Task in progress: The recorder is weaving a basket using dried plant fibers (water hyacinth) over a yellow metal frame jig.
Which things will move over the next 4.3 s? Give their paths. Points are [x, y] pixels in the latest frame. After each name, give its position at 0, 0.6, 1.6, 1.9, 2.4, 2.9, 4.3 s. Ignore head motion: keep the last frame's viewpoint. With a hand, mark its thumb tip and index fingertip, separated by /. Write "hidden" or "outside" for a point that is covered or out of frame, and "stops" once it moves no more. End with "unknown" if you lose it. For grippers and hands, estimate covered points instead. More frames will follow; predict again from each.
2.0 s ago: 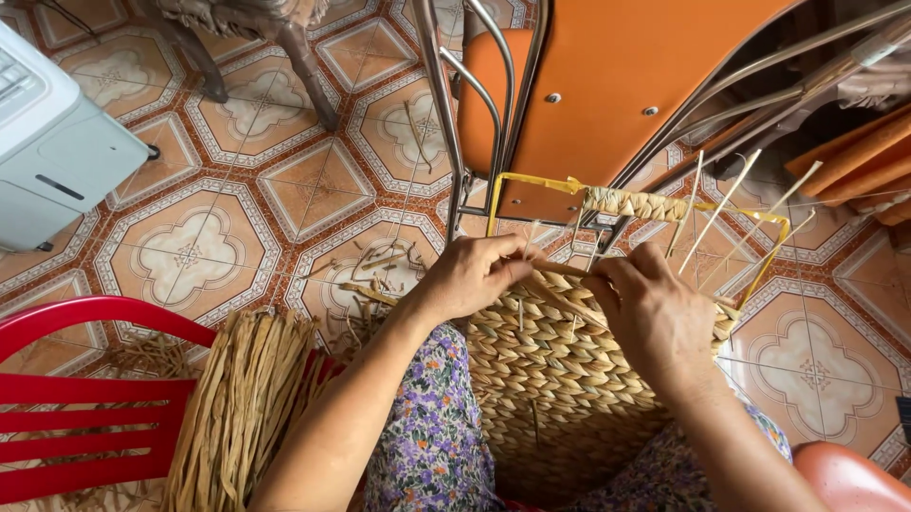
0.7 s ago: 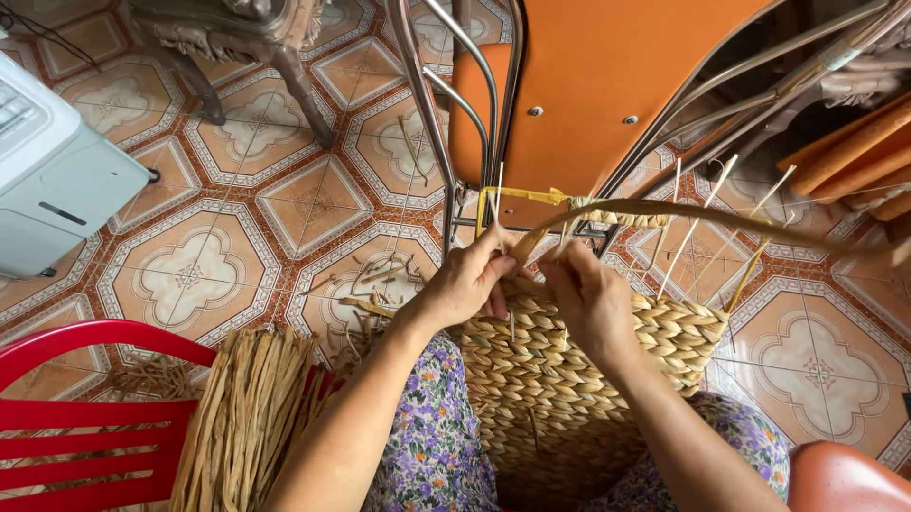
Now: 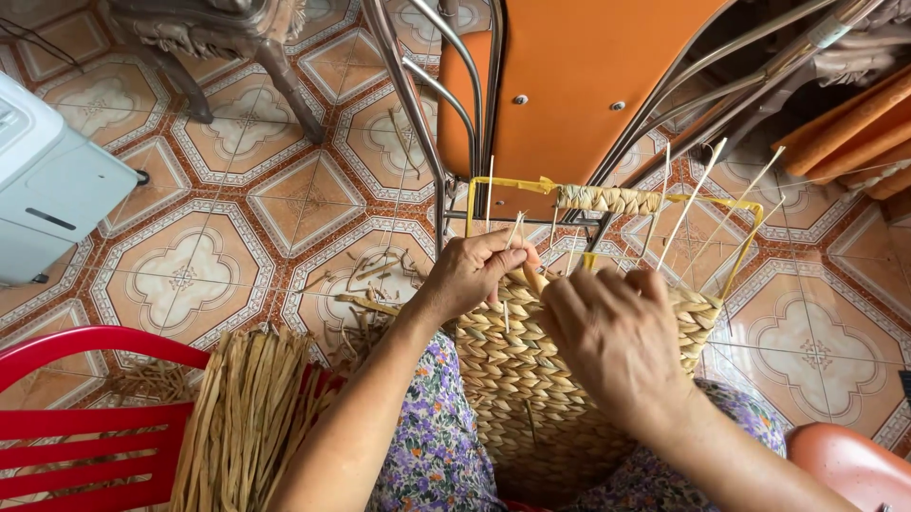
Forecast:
woven basket on yellow metal frame: [562, 363] [573, 358] [548, 347] [555, 344] [541, 334] [535, 331] [590, 356]
left hand: [524, 255]/[536, 258] [485, 256]/[492, 246] [467, 242]/[474, 244] [473, 240]/[487, 244] [458, 238]/[475, 243] [459, 235]/[473, 244] [633, 398]/[666, 378]
right hand: [549, 301]/[570, 296] [638, 303]/[666, 308] [667, 305]/[679, 301] [670, 308]/[679, 300] [900, 417]/[899, 401] outside outside

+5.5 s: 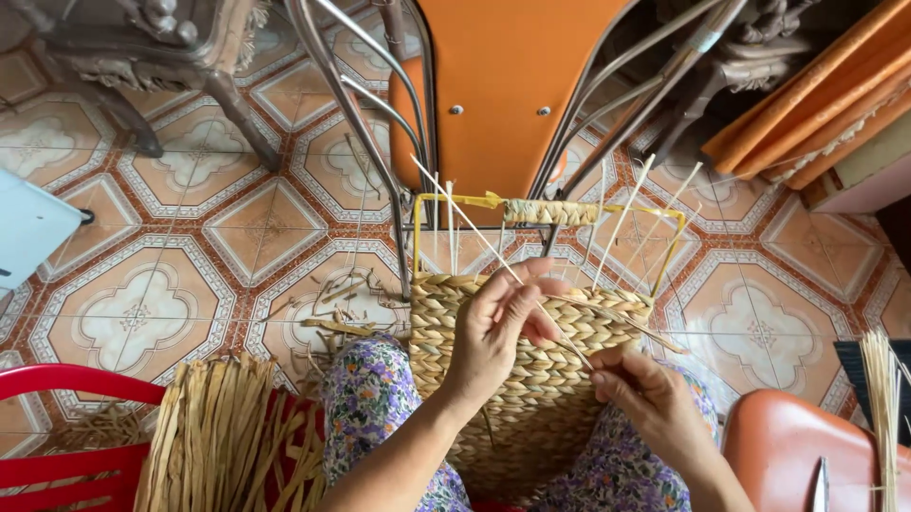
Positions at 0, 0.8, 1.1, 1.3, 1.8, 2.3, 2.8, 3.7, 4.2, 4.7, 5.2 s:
woven basket on yellow metal frame: [530, 363] [530, 363] [525, 366] [522, 366] [513, 362] [509, 362] [512, 362] [513, 368] [503, 361] [513, 350] [528, 346]
long thin pale stick: [501, 260] [655, 224] [776, 237] [720, 184] [520, 144] [445, 163] [454, 172] [472, 182] [483, 176] stops
left hand: [527, 289]/[544, 261] [571, 379]/[577, 377] [482, 322]/[481, 310] [475, 303]/[487, 285] [460, 288]/[461, 261] [471, 263]/[468, 256] [478, 275]/[475, 268] [471, 268]/[475, 257] [397, 273]/[414, 259] [353, 292]/[358, 275] [212, 425]/[187, 435]
right hand: [602, 377]/[593, 369] [624, 278]/[620, 279] [728, 248]/[712, 250] [670, 212]/[659, 217] [490, 223]/[485, 223] [507, 318]/[513, 302] [510, 278]/[508, 260] [553, 302]/[578, 306] [567, 296]/[589, 296] [586, 295]/[603, 294] [602, 299]/[613, 305]

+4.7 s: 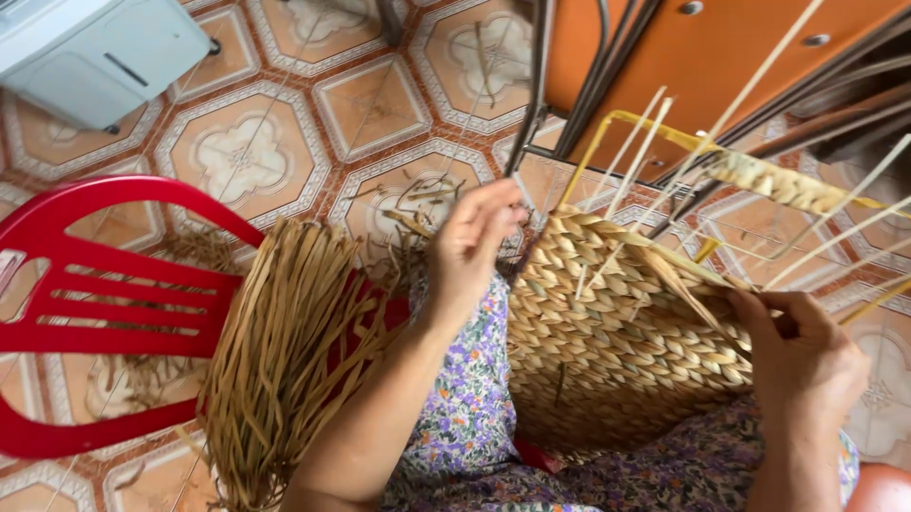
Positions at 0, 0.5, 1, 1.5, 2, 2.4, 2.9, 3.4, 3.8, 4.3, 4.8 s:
woven basket on yellow metal frame: [633, 327] [645, 328] [637, 332] [644, 334] [659, 342] [664, 350] [659, 347] [668, 351] [659, 353] stops
dried water hyacinth strand: hidden hidden [298, 254] [318, 225] [648, 336] [737, 328] [743, 338] [760, 340] [736, 319] [732, 317] [792, 338]
left hand: [499, 209]/[507, 193] [300, 286]/[278, 286] [297, 265]/[286, 264] [323, 224]/[334, 220] [665, 333]/[659, 322] [659, 259]/[663, 233] outside outside [690, 281]/[689, 254] [660, 263]/[656, 256] [647, 275]/[647, 267]
right hand: [745, 300]/[765, 305] [756, 310]/[765, 320] [757, 311]/[767, 309] [761, 310]/[773, 311] [854, 378]/[843, 366] outside [667, 320]/[670, 300] [712, 322]/[719, 303] [732, 300]/[742, 289] [701, 278]/[713, 261] [661, 271]/[677, 254]

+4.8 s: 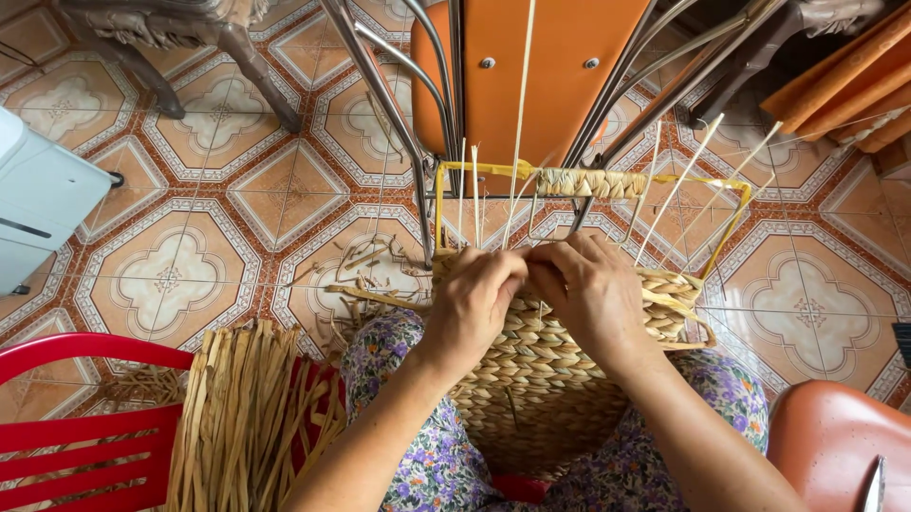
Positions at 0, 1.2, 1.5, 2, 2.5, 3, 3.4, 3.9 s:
dried water hyacinth strand: [648, 299] [627, 279] [588, 287] [594, 287] [640, 248] [643, 228] [649, 241] [664, 270]
left hand: [524, 279]/[517, 273] [533, 252]/[535, 256] [557, 258]/[560, 253] [547, 256]/[543, 244] [565, 274]/[556, 269] [557, 285]/[544, 270] [562, 268]/[556, 249] [553, 266]/[551, 259]
right hand: [531, 273]/[539, 254] [569, 279]/[578, 246] [590, 277]/[618, 274] [580, 308]/[599, 285] [591, 249]/[601, 229] [578, 286]/[559, 253] [599, 264]/[604, 254] [579, 251]/[589, 245]

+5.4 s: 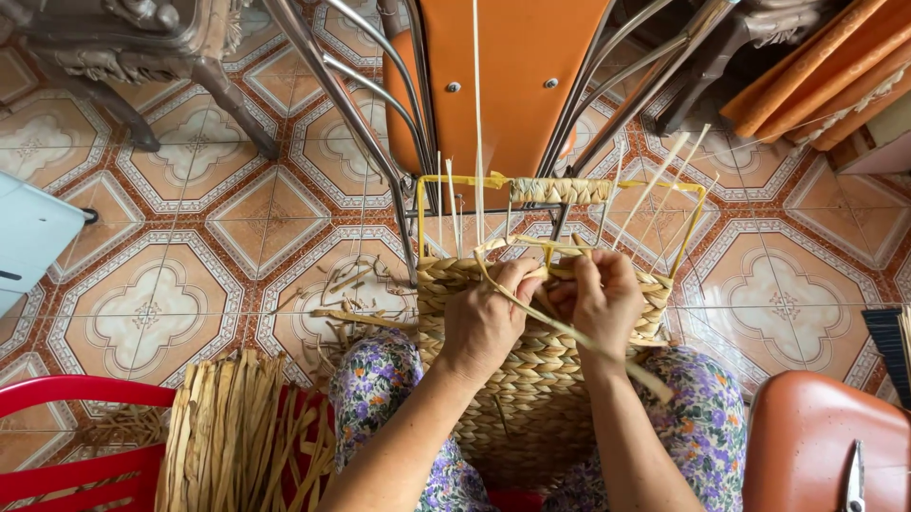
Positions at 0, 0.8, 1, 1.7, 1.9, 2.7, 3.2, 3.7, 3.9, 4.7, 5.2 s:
dried water hyacinth strand: [555, 324] [552, 234] [551, 234] [675, 284] [681, 288] [629, 295] [628, 295] [632, 290] [635, 288] [621, 291] [593, 312]
left hand: [539, 279]/[531, 267] [533, 269]/[524, 267] [529, 268]/[521, 268] [528, 267]/[533, 259] [529, 268]/[534, 260] [526, 268]/[527, 263] [514, 278]/[507, 269] [524, 267]/[522, 255] [526, 270]/[527, 255] [525, 304]/[564, 281] [557, 266]/[551, 258]
right hand: [584, 257]/[582, 261] [626, 300]/[616, 277] [598, 304]/[587, 290] [749, 294]/[727, 271] [844, 303]/[859, 288] [616, 289]/[621, 279] [600, 305]/[623, 281] [618, 292]/[629, 287] [630, 293]/[635, 285] [605, 332]/[611, 310] [603, 295]/[596, 276]

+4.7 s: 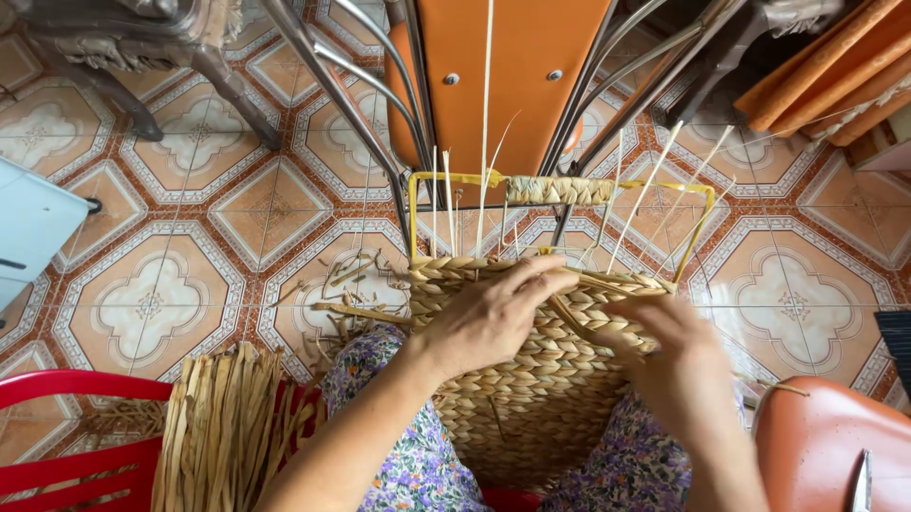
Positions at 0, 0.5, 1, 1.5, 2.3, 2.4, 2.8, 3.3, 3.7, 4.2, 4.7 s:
dried water hyacinth strand: [626, 292] [598, 313] [598, 324] [610, 331] [641, 256] [690, 243] [644, 286] [711, 272] [652, 287] [642, 306] [644, 268]
left hand: [528, 303]/[569, 280] [562, 264]/[555, 256] [551, 254]/[555, 252] [567, 262]/[574, 257] [572, 264]/[566, 264] [569, 266]/[569, 258] [557, 274]/[576, 263] [581, 269]/[580, 254] [596, 280]/[607, 263] [572, 263]/[572, 247] [614, 274]/[600, 273]
right hand: [609, 333]/[616, 310] [608, 296]/[601, 276] [585, 286]/[593, 255] [644, 284]/[662, 271] [625, 292]/[641, 244] [675, 271]/[703, 226] [597, 266]/[599, 253] [691, 290]/[681, 292] [619, 305]/[638, 267] [649, 309]/[661, 298] [651, 282]/[654, 266]

